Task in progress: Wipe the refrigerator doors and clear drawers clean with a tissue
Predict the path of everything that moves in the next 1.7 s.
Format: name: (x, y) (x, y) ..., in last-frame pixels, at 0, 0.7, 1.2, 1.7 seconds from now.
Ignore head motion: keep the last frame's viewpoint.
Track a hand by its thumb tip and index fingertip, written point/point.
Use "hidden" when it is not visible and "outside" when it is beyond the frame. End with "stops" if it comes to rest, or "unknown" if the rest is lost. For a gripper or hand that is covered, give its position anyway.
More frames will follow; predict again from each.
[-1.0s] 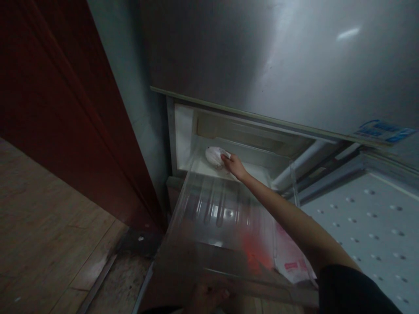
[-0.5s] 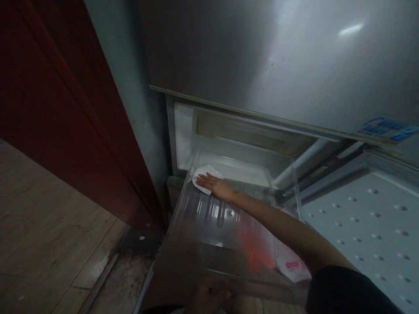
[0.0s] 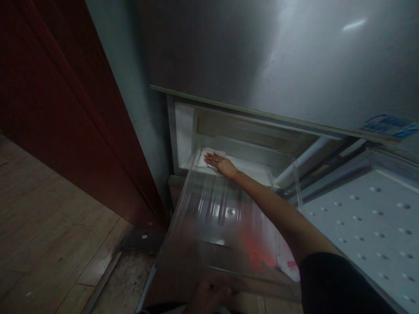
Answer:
white tissue: (211, 160) (206, 176) (207, 174) (196, 210)
right hand: (213, 165)/(203, 162) (208, 187)/(198, 187) (210, 184)/(197, 181) (201, 217)/(191, 223)

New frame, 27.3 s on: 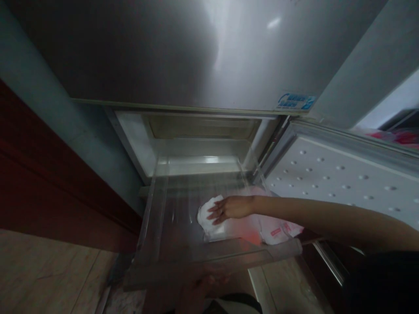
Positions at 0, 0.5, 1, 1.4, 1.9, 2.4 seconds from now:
white tissue: (211, 215) (207, 165) (215, 227) (209, 200) (205, 171) (213, 226)
right hand: (223, 218)/(214, 230) (216, 174)/(203, 171) (230, 235)/(215, 248) (220, 203)/(211, 209) (214, 180)/(201, 179) (227, 234)/(220, 249)

